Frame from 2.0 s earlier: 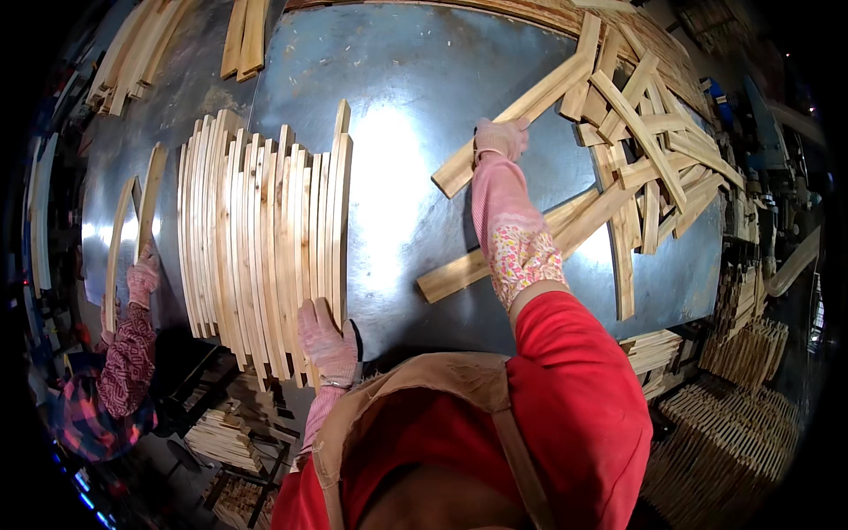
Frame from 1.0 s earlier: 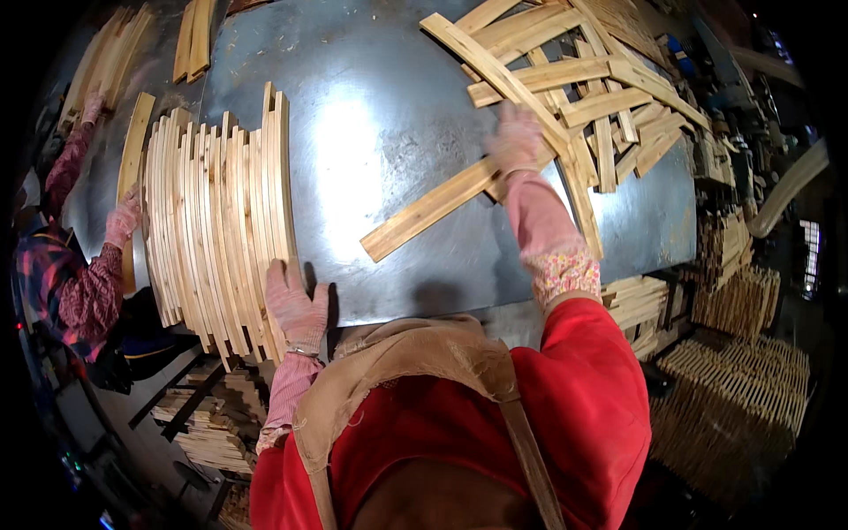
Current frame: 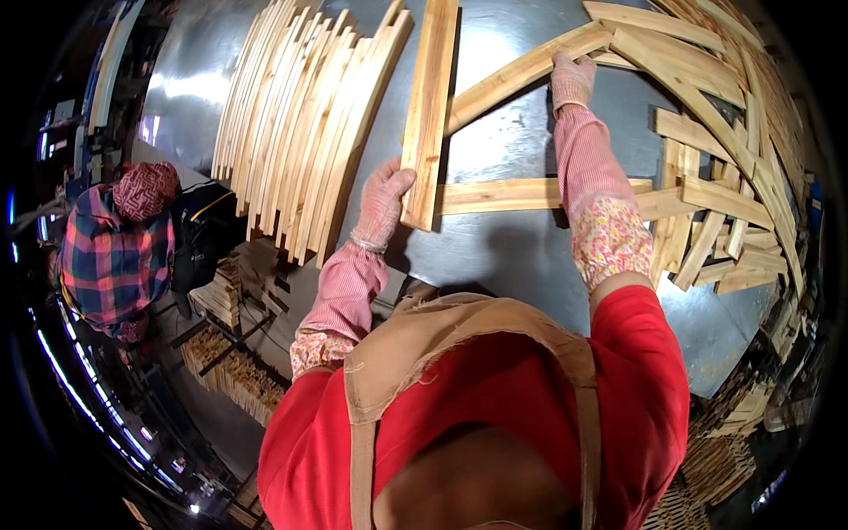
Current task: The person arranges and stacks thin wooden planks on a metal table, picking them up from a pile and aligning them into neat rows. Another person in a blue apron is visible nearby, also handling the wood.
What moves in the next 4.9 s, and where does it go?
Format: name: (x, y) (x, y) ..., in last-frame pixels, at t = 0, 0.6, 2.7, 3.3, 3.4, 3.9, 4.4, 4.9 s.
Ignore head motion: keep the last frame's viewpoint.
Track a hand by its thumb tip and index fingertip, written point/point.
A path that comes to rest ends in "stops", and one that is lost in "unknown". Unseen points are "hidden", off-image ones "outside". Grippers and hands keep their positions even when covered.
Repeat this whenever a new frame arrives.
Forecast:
pale wooden plank: (429, 113) (348, 167) hidden hidden hidden hidden hidden hidden
knotty wooden plank: (523, 196) (523, 196) (378, 118) (339, 131) (339, 131) (339, 131) hidden hidden
tan wooden plank: (669, 203) (669, 203) (621, 224) (383, 123) (368, 136) (353, 96) (334, 117) (452, 119)
long wooden slat: (523, 73) hidden (533, 23) (533, 23) (533, 23) outside outside (515, 124)
thin wooden plank: hidden hidden outside outside outside outside outside (451, 51)
left hand: (409, 172)/(415, 162) (414, 208)/(419, 191) (363, 189)/(346, 176) (376, 190)/(372, 171) (354, 192)/(353, 168) (351, 162)/(353, 153) (342, 175)/(352, 179) (453, 121)/(453, 115)
right hand: (552, 54)/(562, 59) (501, 141)/(523, 107) (604, 204)/(648, 216) (472, 130)/(482, 107) (524, 71)/(529, 35) (463, 2)/outside (432, 24)/(449, 2) (507, 143)/(513, 140)

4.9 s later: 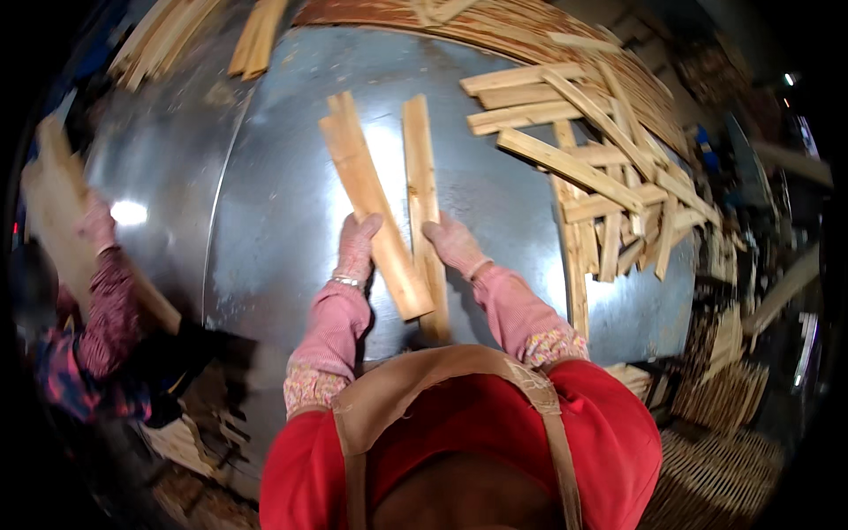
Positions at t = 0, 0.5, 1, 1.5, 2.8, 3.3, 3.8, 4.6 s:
tan wooden plank: (375, 215) (372, 197) (387, 165) (347, 160) (357, 155) (356, 194) (345, 244) (293, 241)
long wooden slat: (424, 205) (386, 206) (396, 178) (360, 174) (368, 171) (365, 207) (363, 245) (309, 244)
thin wooden plank: (360, 152) (380, 204) (392, 176) (351, 173) (363, 172) (358, 206) (354, 244) (302, 241)
pale knotty plank: (570, 168) (570, 168) (420, 176) (380, 170) (387, 174) (380, 211) (374, 250) (317, 247)
narrow wooden plank: (521, 77) (521, 77) (521, 77) (512, 80) (405, 195) (377, 206) (378, 230) (326, 215)
light wooden plank: hidden hidden hidden (534, 193) (534, 193) (547, 210) (390, 254) (324, 257)
wooden slat: hidden hidden hidden hidden hidden hidden (469, 153) (424, 122)
left hand: (374, 217)/(370, 212) (381, 281)/(359, 259) (414, 263)/(377, 226) (374, 250)/(342, 213) (387, 239)/(347, 208) (375, 248)/(348, 222) (358, 283)/(367, 274) (327, 329)/(284, 300)
right hand: (425, 223)/(427, 220) (514, 191)/(523, 166) (418, 197)/(420, 198) (484, 74)/(498, 69) (417, 200)/(419, 194) (532, 214)/(560, 199) (390, 281)/(395, 254) (441, 149)/(449, 127)

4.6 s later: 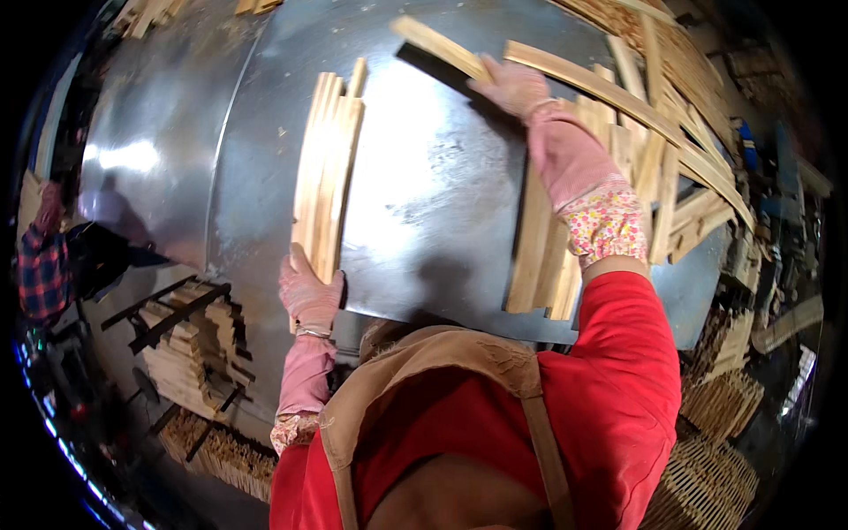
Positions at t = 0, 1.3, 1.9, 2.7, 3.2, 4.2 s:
tan wooden plank: (306, 179) (277, 173) (220, 211) stops
long wooden slat: (323, 183) (293, 175) (241, 210) stops
thin wooden plank: (315, 179) (284, 172) (230, 209) stops
pale knotty plank: (331, 185) (302, 173) (250, 215) stops
narrow wooden plank: (344, 152) (310, 135) (260, 184) stops
light wooden plank: (341, 196) (315, 185) (269, 222) stops
wooden plank: hidden (447, 113) (344, 134) (343, 106) (341, 83) (340, 63)
wooden plank: hidden (482, 74) (443, 52) (360, 116) (354, 94) (352, 70)
wooden plank: hidden hidden (413, 57) (432, 25) (359, 87) (358, 63)
wooden plank: hidden hidden hidden outside outside (367, 63)
left hand: (336, 274)/(292, 243) (310, 262)/(267, 238) (378, 240)/(353, 213) (373, 190)/(373, 173) (376, 182)/(364, 159) (382, 148)/(357, 122)
right hand: (475, 88)/(486, 66) (464, 156)/(465, 139) (434, 133)/(458, 108) (469, 82)/(480, 67) (397, 152)/(390, 138) outside

